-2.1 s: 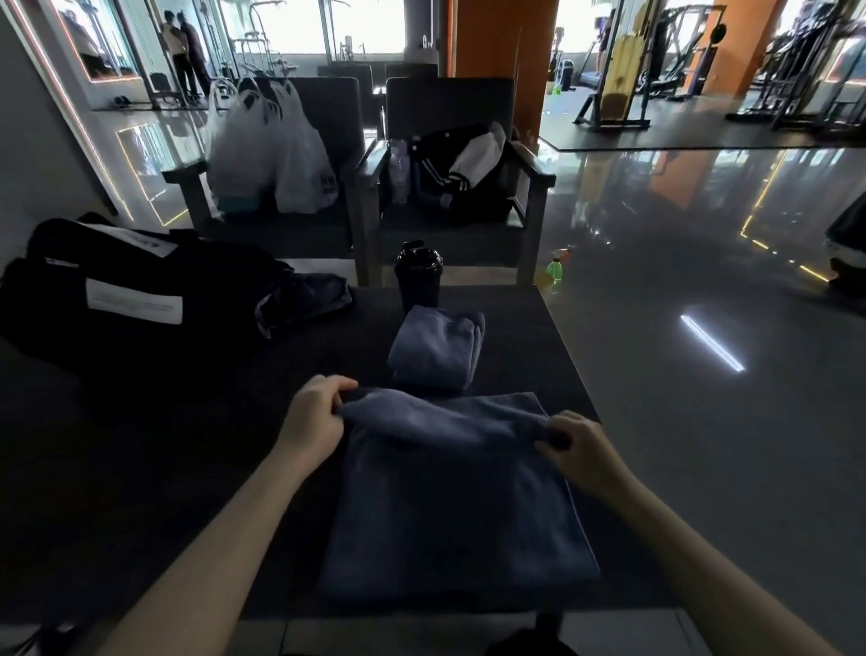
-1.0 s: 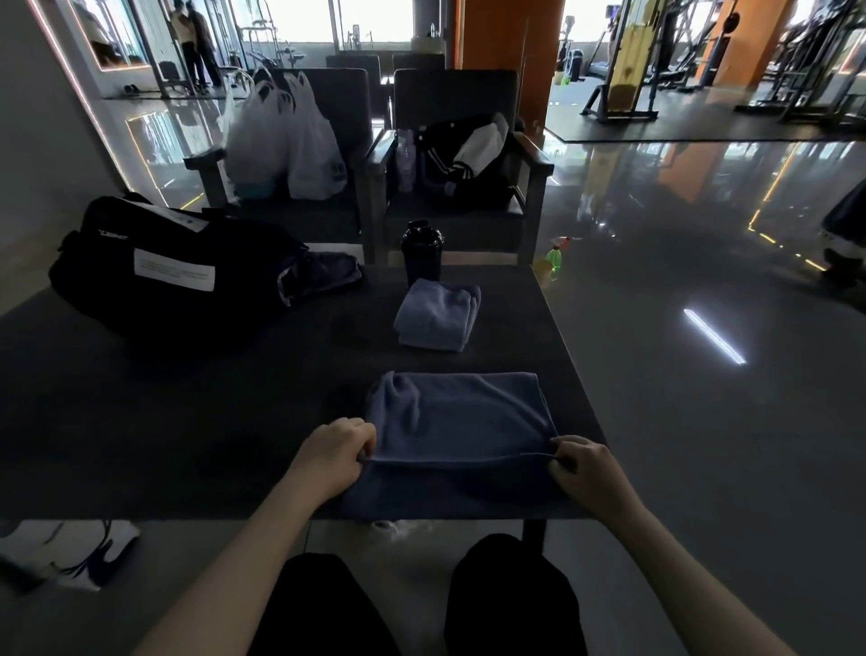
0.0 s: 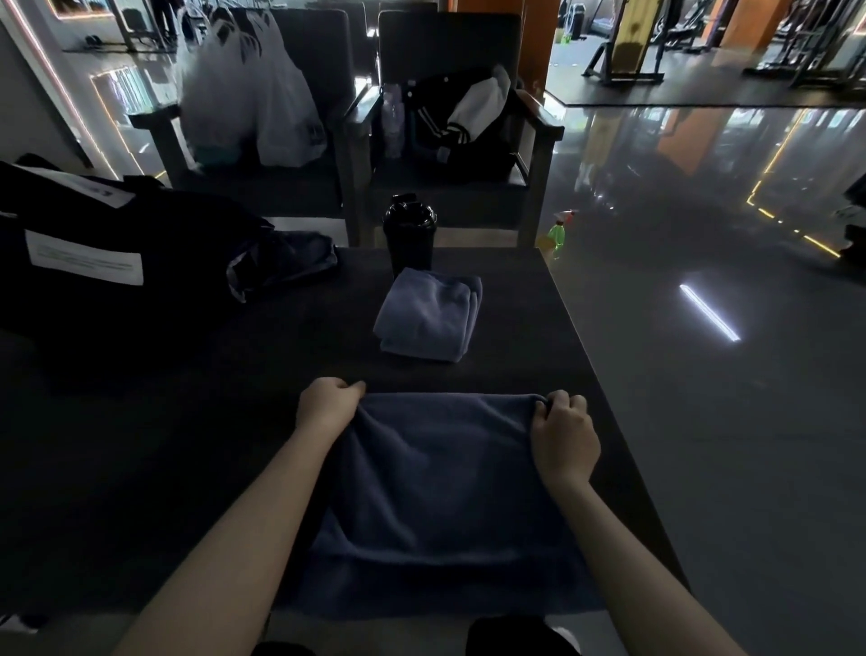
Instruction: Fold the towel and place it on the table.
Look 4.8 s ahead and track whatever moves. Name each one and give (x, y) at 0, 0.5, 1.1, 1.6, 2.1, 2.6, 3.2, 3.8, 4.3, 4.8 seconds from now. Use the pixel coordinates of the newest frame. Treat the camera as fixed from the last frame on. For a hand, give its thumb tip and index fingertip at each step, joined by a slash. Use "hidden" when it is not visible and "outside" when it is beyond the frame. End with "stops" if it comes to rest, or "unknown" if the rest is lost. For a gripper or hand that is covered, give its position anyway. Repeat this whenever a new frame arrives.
blue towel: (444, 500) (440, 499) (447, 499) (444, 492) (433, 508) (432, 510) (424, 496) (434, 469) (429, 480) (442, 480)
left hand: (361, 381)/(357, 398) (320, 378)/(315, 394) (409, 483)/(377, 431) (400, 503)/(378, 467) (379, 608)/(370, 514) (298, 587)/(327, 552) (306, 477)/(305, 465) (323, 399)/(314, 399) (313, 427)/(305, 427) (401, 450)/(398, 414)
right hand: (547, 401)/(553, 407) (555, 406)/(557, 402) (484, 471)/(504, 428) (483, 475)/(499, 435) (487, 636)/(501, 516) (584, 595)/(542, 552) (559, 460)/(556, 484) (550, 436)/(548, 447) (551, 435)/(551, 443) (491, 459)/(517, 420)

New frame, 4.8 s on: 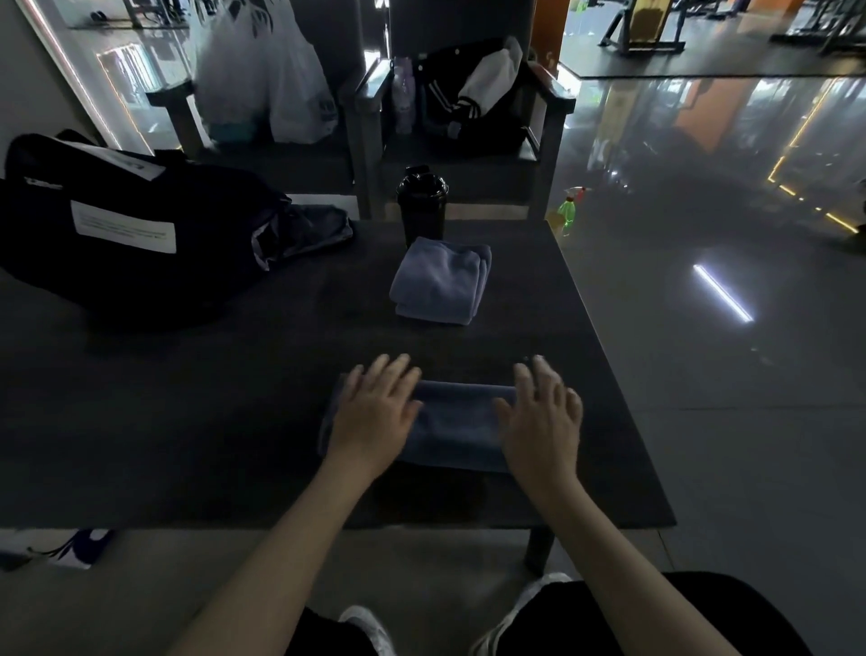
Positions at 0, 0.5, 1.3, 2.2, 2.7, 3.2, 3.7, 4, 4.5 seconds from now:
blue towel: (453, 425) (436, 427) (461, 435) (455, 451) (453, 421) stops
left hand: (416, 397)/(413, 368) (388, 415)/(370, 382) (391, 490)/(376, 444) (427, 525)/(424, 487) (432, 440)/(429, 436) (427, 426)/(418, 434) (447, 421)/(439, 390) (447, 426)/(434, 390) (445, 405)/(423, 368)
right hand: (498, 408)/(522, 373) (471, 414)/(485, 377) (452, 568)/(428, 494) (483, 467)/(500, 505) (480, 439)/(485, 446) (479, 410)/(494, 424) (469, 411)/(467, 381) (470, 413)/(470, 377) (468, 404)/(470, 370)

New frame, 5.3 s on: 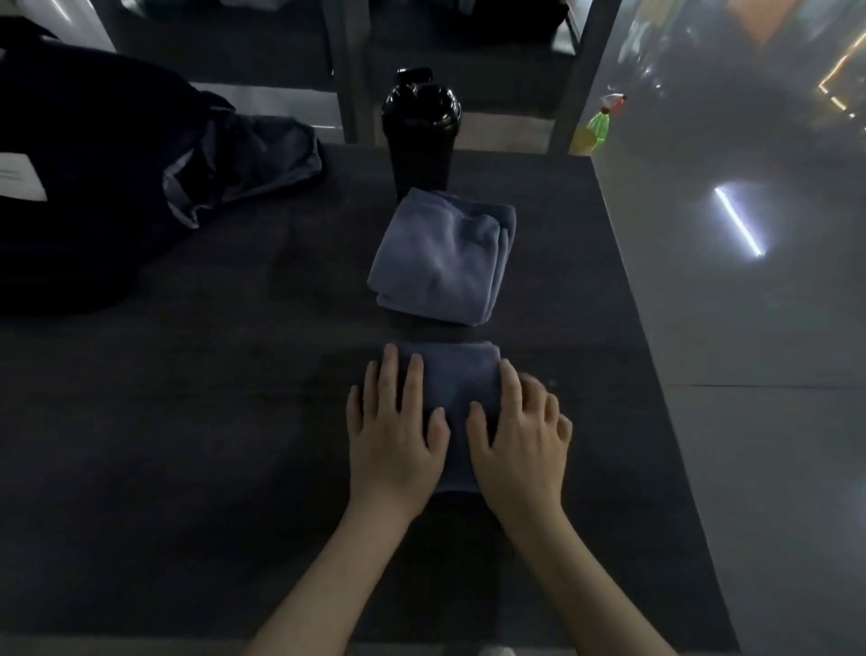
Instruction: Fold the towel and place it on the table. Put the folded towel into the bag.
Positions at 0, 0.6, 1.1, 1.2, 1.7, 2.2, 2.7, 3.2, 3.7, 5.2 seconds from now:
blue towel: (449, 410) (468, 378) (467, 206) (456, 210) (455, 255) (435, 259) (347, 211) outside outside outside
blue towel: (442, 257) (442, 257) (442, 257) (442, 257) (442, 257) (503, 257) (466, 203) (192, 82) outside (98, 125)
navy duffel bag: (101, 162) (101, 162) (101, 162) (101, 162) (101, 162) (101, 162) (101, 162) (101, 162) (101, 162) (75, 196)
left hand: (437, 406)/(411, 351) (436, 373)/(406, 357) (429, 202)/(400, 181) (419, 200)/(399, 174) (430, 226)/(386, 225) (412, 231)/(397, 236) (303, 171)/(303, 178) outside outside (37, 4)/(43, 17)
right hand: (478, 402)/(503, 365) (482, 361)/(490, 338) (486, 193)/(487, 183) (475, 201)/(477, 193) (460, 237)/(487, 255) (441, 237)/(462, 249) (339, 163)/(394, 188) outside/(18, 45) outside outside/(25, 68)

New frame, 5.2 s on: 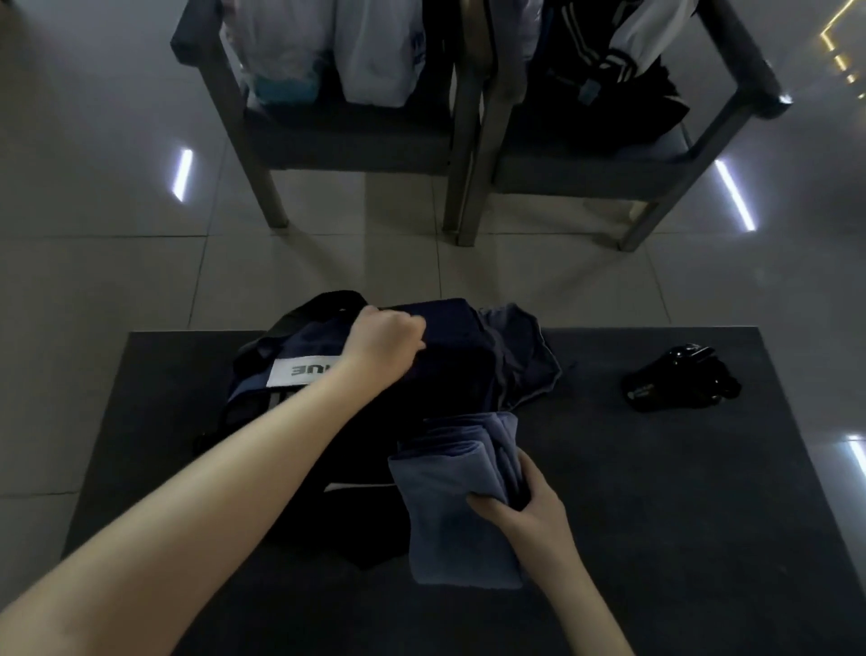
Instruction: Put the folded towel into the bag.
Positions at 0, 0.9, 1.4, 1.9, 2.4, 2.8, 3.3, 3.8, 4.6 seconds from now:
blue towel: (455, 507) (406, 477) (405, 466) (401, 417) (393, 421) (397, 408) (411, 389) (403, 389) (406, 411)
blue towel: (498, 444) (388, 413) (377, 408) (399, 384) (414, 391) (425, 396) (437, 382) (440, 384) hidden
left hand: (423, 333)/(413, 331) (370, 382)/(395, 324) (343, 356)/(331, 361) (344, 357)/(328, 364) (362, 384)/(341, 389) (357, 364)/(352, 355) (386, 453)/(388, 389) (369, 423)/(370, 384) (399, 406)/(412, 402)
right hand: (469, 497)/(491, 444) (399, 451)/(407, 385) (400, 455)/(385, 395) (423, 421)/(416, 362) (386, 382)/(440, 367) (393, 429)/(437, 396) (438, 439)/(450, 429) (456, 458)/(457, 476) (479, 492)/(483, 522)

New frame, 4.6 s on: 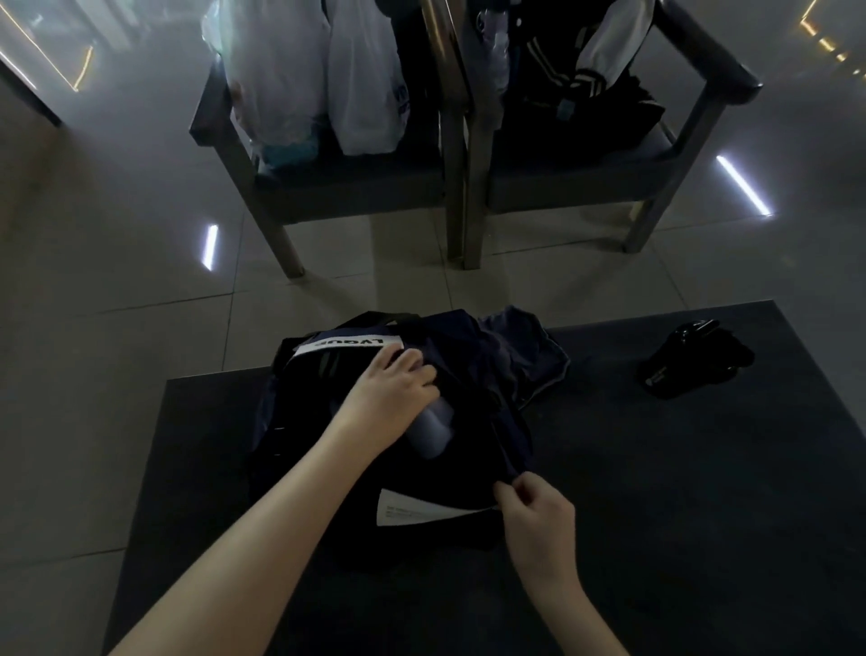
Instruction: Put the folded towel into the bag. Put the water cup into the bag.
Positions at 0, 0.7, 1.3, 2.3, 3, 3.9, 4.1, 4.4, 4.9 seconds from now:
blue towel: (428, 427) (387, 462) (350, 494) stops
black shaker cup: (695, 357) (695, 357) (688, 355) (589, 366) (530, 446) (512, 466) hidden hidden hidden
navy duffel bag: (395, 430) (404, 427) (395, 419) (391, 421) (380, 471) (389, 496) (393, 487) (400, 493) (398, 496)
left hand: (410, 409)/(423, 404) (506, 394)/(508, 366) (489, 391)/(495, 384) (471, 402)/(489, 397) (511, 457)/(519, 458) (515, 467)/(496, 455) (535, 465)/(519, 439) (545, 480)/(531, 443) (525, 493)/(512, 451)
right hand: (496, 483)/(503, 511) (671, 380)/(692, 353) (680, 358)/(729, 329) (580, 381)/(610, 346) (499, 475)/(501, 411) (518, 479)/(516, 456) (520, 479)/(517, 458) (503, 489)/(507, 469) (548, 495)/(533, 491)

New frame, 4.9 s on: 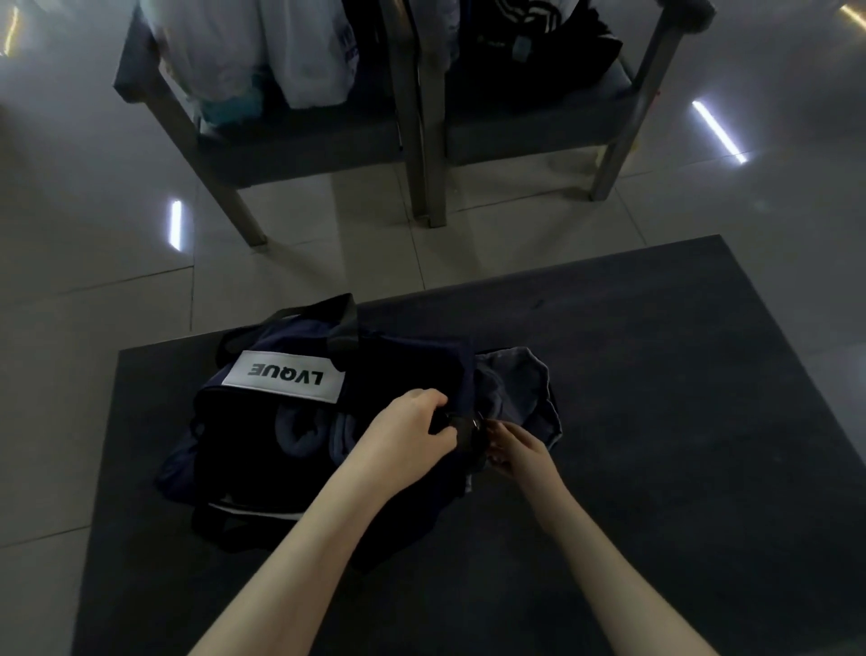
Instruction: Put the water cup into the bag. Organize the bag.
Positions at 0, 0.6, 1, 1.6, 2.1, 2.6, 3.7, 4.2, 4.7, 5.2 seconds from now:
navy duffel bag: (336, 433) (326, 433) (327, 440) (323, 446) (312, 443) (309, 435) (291, 443) stops
left hand: (457, 420)/(449, 385) (456, 413)/(478, 398) (432, 413)/(442, 407) (354, 418)/(363, 406) (183, 446)/(191, 431) (216, 422)/(198, 416) (107, 413)/(107, 418) (104, 416)/(103, 419) (101, 419)/(97, 423) (99, 414)/(95, 422)
right hand: (491, 426)/(478, 424) (482, 424)/(461, 432) (497, 423)/(472, 424) (480, 422)/(467, 422) (247, 456)/(256, 409) (195, 450)/(208, 412) (149, 453)/(170, 422) (145, 442)/(148, 431) (140, 442)/(141, 443) (221, 457)/(222, 454)

